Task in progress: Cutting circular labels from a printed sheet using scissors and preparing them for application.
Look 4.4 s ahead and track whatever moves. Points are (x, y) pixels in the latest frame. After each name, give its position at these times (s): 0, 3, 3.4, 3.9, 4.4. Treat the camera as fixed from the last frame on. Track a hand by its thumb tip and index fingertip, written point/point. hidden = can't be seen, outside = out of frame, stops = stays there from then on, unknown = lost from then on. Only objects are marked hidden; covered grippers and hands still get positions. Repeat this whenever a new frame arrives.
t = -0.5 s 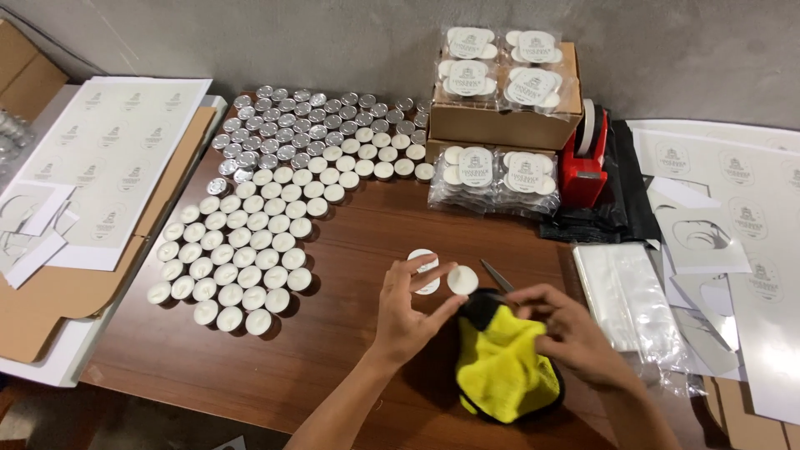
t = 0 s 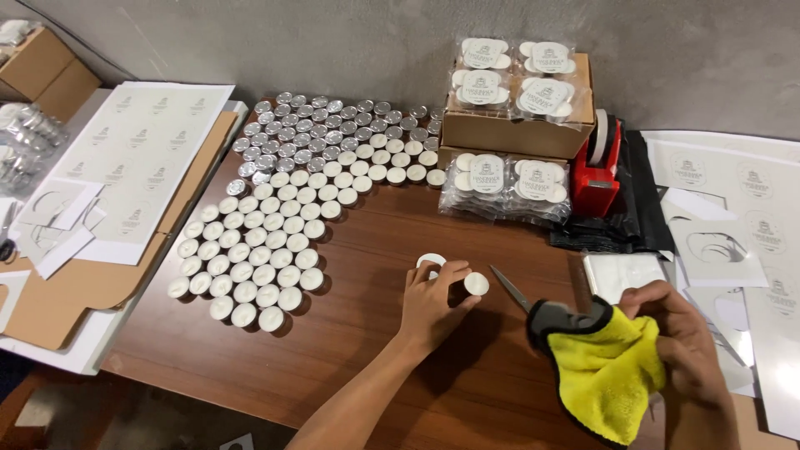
yellow cloth with black trim: (602, 368) hidden (545, 354) (540, 365) (551, 376)
white tealight candle: (311, 279) (362, 283) (515, 274) (532, 303) (523, 310)
left hand: (478, 297)/(466, 269) (379, 291)/(359, 281) (516, 296)/(514, 252) (534, 319)/(543, 289) (520, 329)/(519, 260)

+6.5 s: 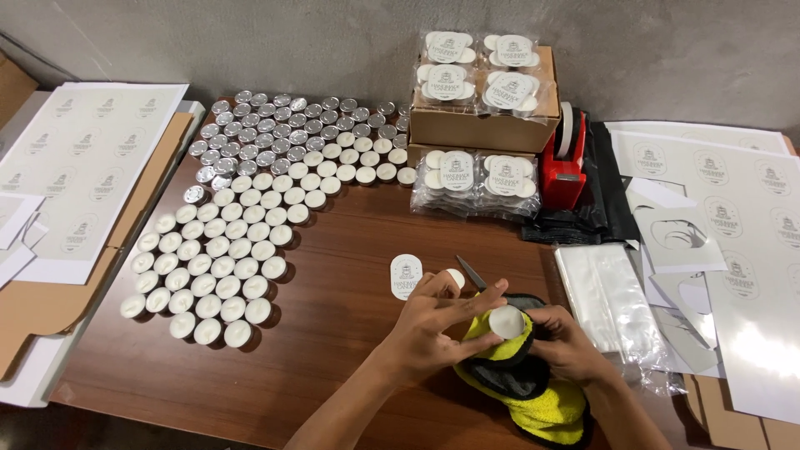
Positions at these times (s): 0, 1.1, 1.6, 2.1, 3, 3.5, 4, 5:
yellow cloth with black trim: (525, 373) (563, 332) hidden hidden (522, 365) (522, 366) (524, 370) (537, 363)
white tealight candle: (506, 321) (470, 292) stops
white tealight candle: (274, 266) (274, 266) (276, 267) (278, 267) (516, 324) (504, 320) (505, 323) (432, 249)
left hand: (500, 338)/(502, 287) (451, 295)/(475, 263) (317, 259)/(296, 256) (292, 271)/(270, 270) (498, 338)/(514, 283) (490, 336)/(510, 286) (489, 338)/(512, 288) (429, 262)/(421, 219)
right hand: (518, 345)/(501, 324) (609, 330)/(589, 303) unknown

